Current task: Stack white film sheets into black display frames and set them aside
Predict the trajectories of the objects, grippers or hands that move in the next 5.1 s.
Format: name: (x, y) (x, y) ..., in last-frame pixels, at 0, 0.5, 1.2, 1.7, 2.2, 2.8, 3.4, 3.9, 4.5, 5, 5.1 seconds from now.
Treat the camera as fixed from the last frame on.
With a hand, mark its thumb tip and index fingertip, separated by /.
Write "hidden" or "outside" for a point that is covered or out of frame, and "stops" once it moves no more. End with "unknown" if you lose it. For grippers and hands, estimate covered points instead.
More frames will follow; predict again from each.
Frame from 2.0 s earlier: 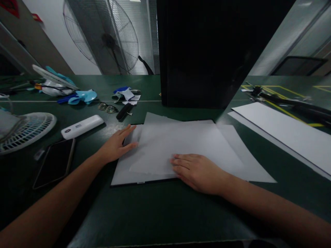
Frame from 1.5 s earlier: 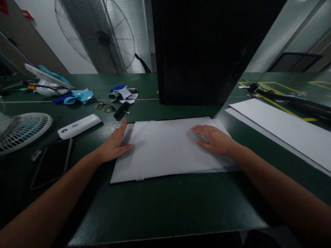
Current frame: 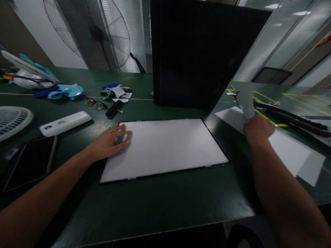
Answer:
opaque white film sheet: (261, 131) (218, 112) (166, 145) stops
translucent film sheet: (274, 141) (274, 141) (274, 141) (274, 141) (266, 139) (262, 146) (173, 145) (166, 146) stops
left hand: (129, 143)/(130, 133) (129, 143)/(131, 133) (128, 142)/(126, 125) (127, 141)/(129, 133) (128, 144)/(128, 134) (127, 143)/(128, 133) (127, 141)/(126, 128) (125, 140)/(127, 135) (126, 140)/(127, 134) (125, 138)/(125, 129) (124, 138)/(125, 129)
right hand: (248, 120)/(255, 121) (210, 123)/(209, 121) (169, 179)/(160, 171) (226, 123)/(235, 122) (226, 125)/(232, 123) (227, 125)/(228, 122) (163, 185)/(157, 163) (171, 177)/(161, 163) stops

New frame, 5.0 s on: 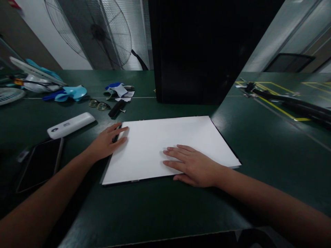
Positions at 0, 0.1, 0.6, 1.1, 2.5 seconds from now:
black display frame with pale inner panel: (169, 149) (169, 149) (169, 149) (170, 148) (267, 164)
opaque white film sheet: (169, 147) (169, 147) (169, 147) (170, 144) (258, 133)
translucent film sheet: (169, 147) (169, 147) (169, 147) (170, 143) (258, 132)
left hand: (127, 138)/(127, 128) (127, 138)/(127, 128) (126, 136)/(128, 129) (119, 138)/(124, 128) (134, 145)/(137, 134)
right hand: (176, 180)/(164, 163) (175, 179)/(164, 164) (176, 185)/(171, 179) (187, 181)/(179, 173) (308, 167)/(312, 159)

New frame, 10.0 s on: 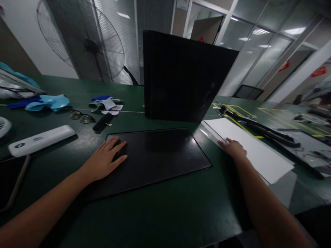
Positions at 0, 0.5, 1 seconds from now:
translucent film sheet: (243, 153) (240, 159) (178, 168)
left hand: (124, 157)/(122, 144) (119, 154)/(115, 140) (120, 157)/(116, 141)
right hand: (219, 144)/(227, 141) (228, 151)/(235, 150) (203, 170)/(193, 157)

